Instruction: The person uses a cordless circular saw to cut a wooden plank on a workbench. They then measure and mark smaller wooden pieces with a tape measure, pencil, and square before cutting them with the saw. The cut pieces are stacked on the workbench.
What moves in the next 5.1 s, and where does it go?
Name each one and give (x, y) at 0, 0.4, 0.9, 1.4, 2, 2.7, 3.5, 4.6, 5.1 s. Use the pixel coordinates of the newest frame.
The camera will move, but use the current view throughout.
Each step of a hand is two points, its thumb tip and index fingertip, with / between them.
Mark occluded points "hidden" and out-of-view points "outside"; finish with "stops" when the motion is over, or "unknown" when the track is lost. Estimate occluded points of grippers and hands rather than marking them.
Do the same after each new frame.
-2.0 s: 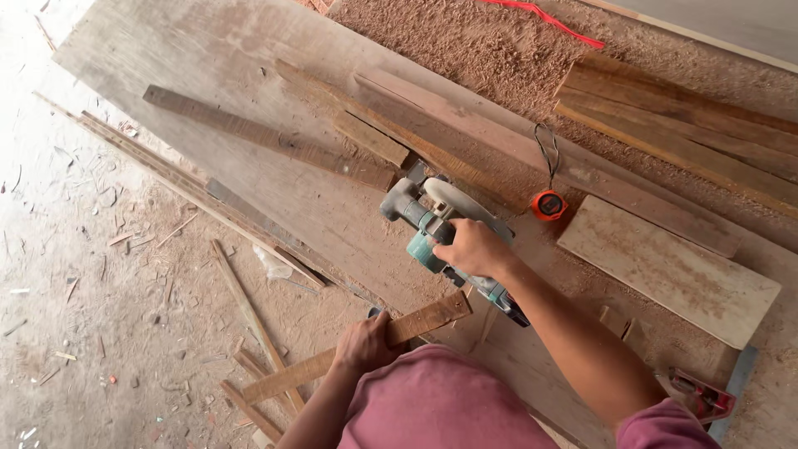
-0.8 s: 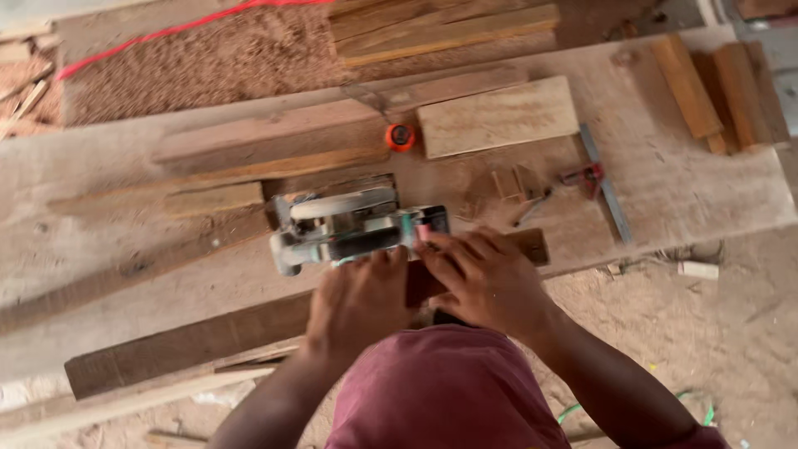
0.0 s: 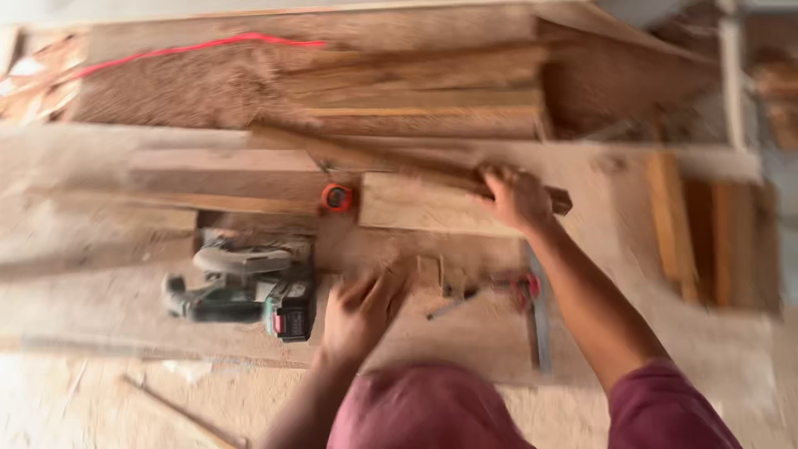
cordless circular saw: (247, 283) (247, 283) (248, 292) (238, 291) (64, 292) (3, 255) (161, 224) (158, 216) (155, 214)
long dark brown plank: (409, 166) (423, 140) (418, 130) stops
long golden-brown plank: (175, 200) (175, 200) (175, 200) (175, 200) (175, 200) (190, 186) (257, 186) (234, 187) (229, 183)
left hand: (408, 281)/(403, 260) (315, 359)/(308, 370) (196, 307)/(218, 302) (243, 288)/(240, 280) (68, 299)/(81, 282) (7, 285)/(26, 257) (168, 233)/(172, 220) (140, 205)/(152, 210) (137, 199)/(149, 203)
right hand: (464, 195)/(483, 166) (437, 147)/(448, 111) (438, 177)/(445, 153) (332, 352)/(323, 308) (282, 270)/(284, 234) (277, 264)/(298, 261) (253, 285)/(288, 278) (236, 296)/(273, 299) (237, 332)/(258, 281)

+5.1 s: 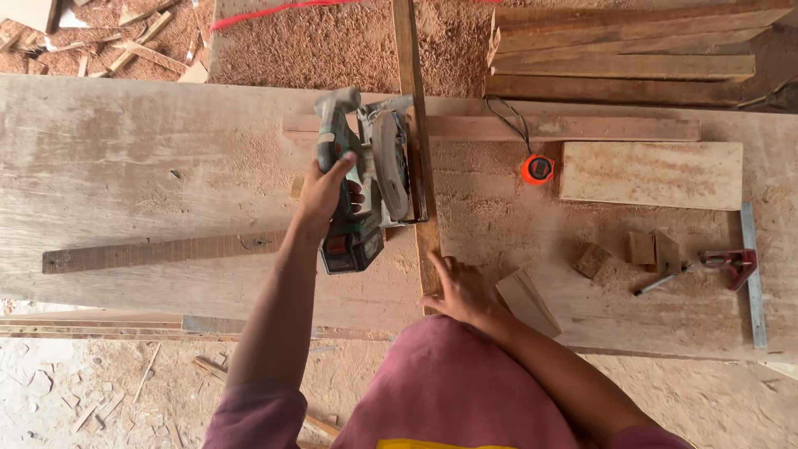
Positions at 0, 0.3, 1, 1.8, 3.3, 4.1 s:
cordless circular saw: (364, 175) (371, 176) (350, 180) (236, 176) (243, 171) (243, 171)
long golden-brown plank: (418, 143) (418, 149) (415, 136) (411, 137) (480, 154) (536, 296)
left hand: (355, 157)/(349, 162) (362, 162)/(356, 164) (331, 180)/(333, 169) (195, 163)/(197, 168) (443, 158)/(421, 128) (520, 282)/(521, 288)
right hand: (419, 303)/(434, 250) (415, 298)/(430, 241) (454, 260)/(472, 217) (474, 269)/(489, 224) (578, 317)/(540, 295) (669, 361)/(661, 317)

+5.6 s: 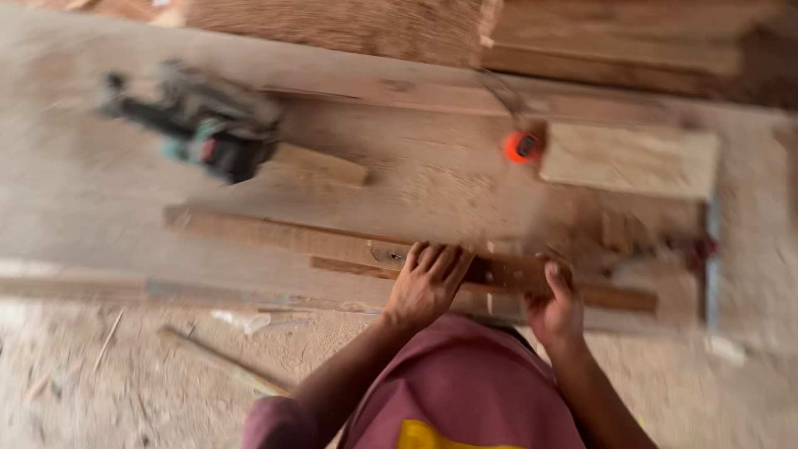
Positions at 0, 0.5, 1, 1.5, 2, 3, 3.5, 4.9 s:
long golden-brown plank: (480, 284) (481, 284) (483, 283) (483, 277) hidden hidden hidden (159, 203)
long thin wooden strip with holes: (368, 249) (481, 280) (502, 280) (503, 284) (501, 285) (544, 261) (548, 277) (133, 193)
small flat wooden block: (504, 277) (504, 277) (504, 277) (504, 277) (504, 277) (504, 277) (504, 277) (434, 243)
left hand: (459, 274)/(471, 244) (452, 303)/(454, 260) (450, 289)/(464, 254) (455, 290)/(467, 262) (455, 291)/(470, 251) (468, 255)/(473, 229) (467, 285)/(457, 267) (201, 206)/(162, 232)
right hand: (555, 270)/(548, 257) (660, 295)/(661, 296) (643, 289)/(664, 295) (641, 294)/(641, 297) (644, 294)/(640, 298) (703, 252)/(698, 257) (693, 217)/(662, 210) (427, 265)/(455, 224)

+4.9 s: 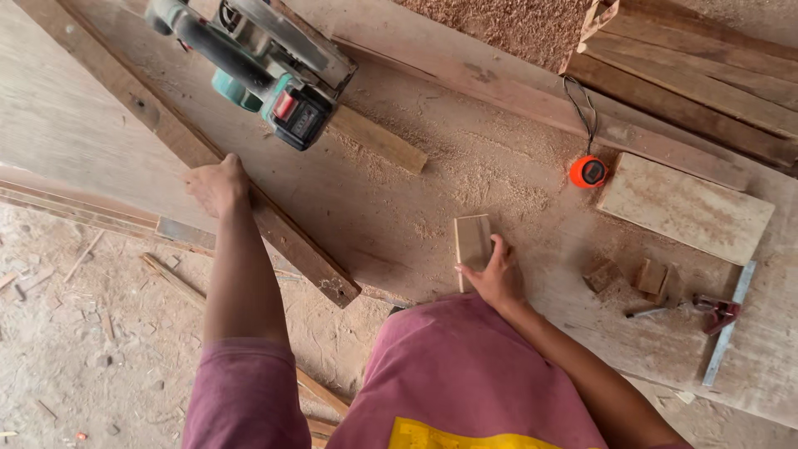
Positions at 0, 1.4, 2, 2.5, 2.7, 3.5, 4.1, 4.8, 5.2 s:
long golden-brown plank: (209, 152) (412, 245) (412, 245) (412, 245) (412, 245) (412, 245) hidden hidden hidden
long thin wooden strip with holes: (175, 131) (299, 214) stops
small flat wooden block: (474, 249) (255, 159) stops
small wooden offcut: (601, 274) (601, 274) (578, 260) (494, 239) (459, 229) (298, 188) stops
small square wooden offcut: (651, 277) (651, 277) (616, 269) (532, 247) (496, 238) (336, 195) stops
small angled wooden offcut: (673, 286) hidden (621, 279) (465, 239) (397, 222) (372, 213) stops
combination square with red head: (726, 317) (726, 317) (726, 317) (689, 306) (699, 312) (457, 232) (454, 237) (479, 244) (479, 244)
dark marking pen: (652, 312) (652, 312) (652, 312) (652, 312) (652, 312) (652, 312) (649, 314) (773, 355) outside
left hand: (235, 154)/(185, 173) (569, 305)/(584, 247) (589, 308)/(619, 253) (467, 274)/(477, 227) (384, 229)/(380, 188) (463, 240)/(462, 248) (459, 238)/(436, 247) (647, 290)/(640, 228) (608, 223)/(607, 190)
right hand: (455, 266)/(493, 231) (618, 258)/(651, 242) (668, 288)/(692, 279) (660, 335)/(678, 341) (672, 345)/(692, 350) (498, 304)/(519, 259) (610, 311)/(612, 288) (705, 312)/(704, 294) (749, 236)/(745, 227)

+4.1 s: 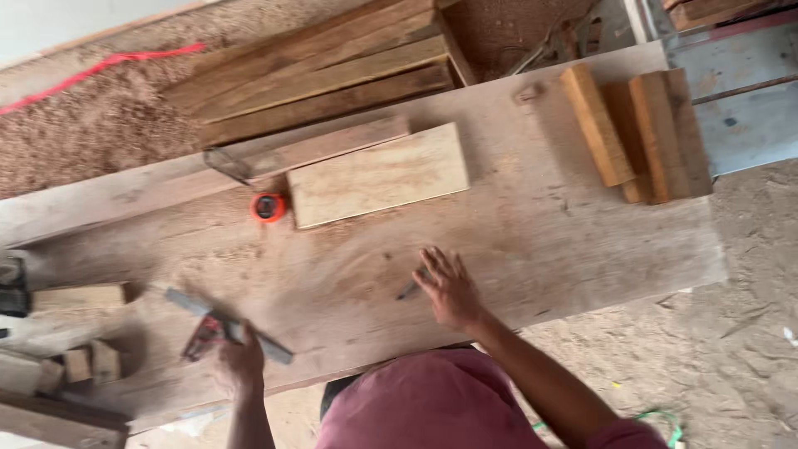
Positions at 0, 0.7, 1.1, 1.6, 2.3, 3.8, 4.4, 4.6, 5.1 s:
dark marking pen: (413, 288) (537, 258) (493, 183) (469, 152) (475, 154) (487, 181) (583, 209) (540, 257) (500, 282)
short brown wooden batten: (596, 125) (596, 125) (596, 125) (596, 125) (596, 125) (596, 125) (538, 167) (469, 263) (432, 280)
left hand: (254, 315)/(249, 332) (437, 255)/(394, 206) (354, 224)/(326, 202) (426, 188)/(345, 169) (431, 193)/(349, 174) (321, 220)/(284, 212) (430, 256)/(411, 231) (416, 249)/(406, 239) (394, 285)/(355, 272)
right hand: (431, 291)/(416, 270) (509, 238)/(503, 221) (470, 157)/(467, 150) (447, 139)/(450, 142) (454, 143)/(458, 150) (474, 159)/(486, 140) (551, 197)/(561, 194) (508, 255)/(514, 252) (477, 291)/(488, 266)

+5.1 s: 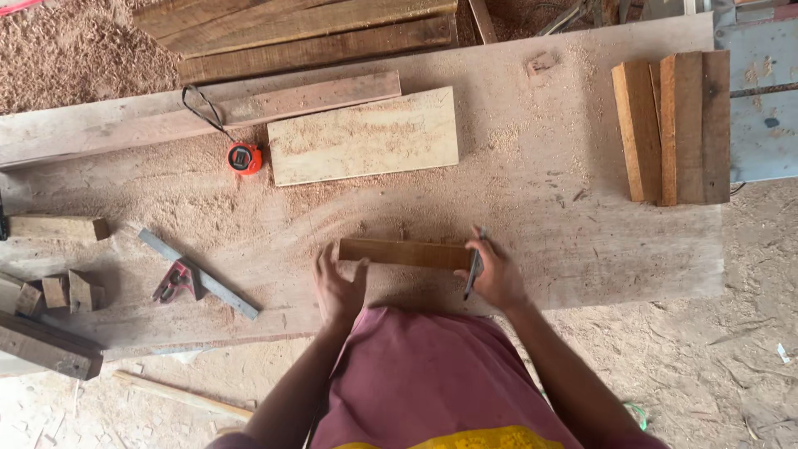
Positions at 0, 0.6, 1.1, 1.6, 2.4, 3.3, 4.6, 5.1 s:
dark marking pen: (474, 267) (660, 172) (603, 216) (454, 231) (470, 254) (459, 260) (451, 258) (450, 246)
short brown wooden batten: (407, 254) (396, 222) (404, 219) (391, 225) (396, 228) (387, 229) (385, 228) hidden
short brown wooden batten: (637, 131) (637, 131) (569, 135) (390, 218) (397, 221) stops
left hand: (366, 255)/(327, 236) (359, 245)/(318, 228) (384, 229)/(350, 204) (321, 212)/(329, 217) (338, 229)/(336, 233) (331, 230)/(326, 230) (328, 229)/(323, 229) (399, 245)/(401, 200)
right hand: (452, 271)/(468, 247) (645, 157)/(694, 155) (597, 192)/(625, 189) (439, 224)/(455, 203) (454, 228)/(473, 236) (449, 235)/(463, 242) (447, 238)/(458, 244) (427, 238)/(451, 224)

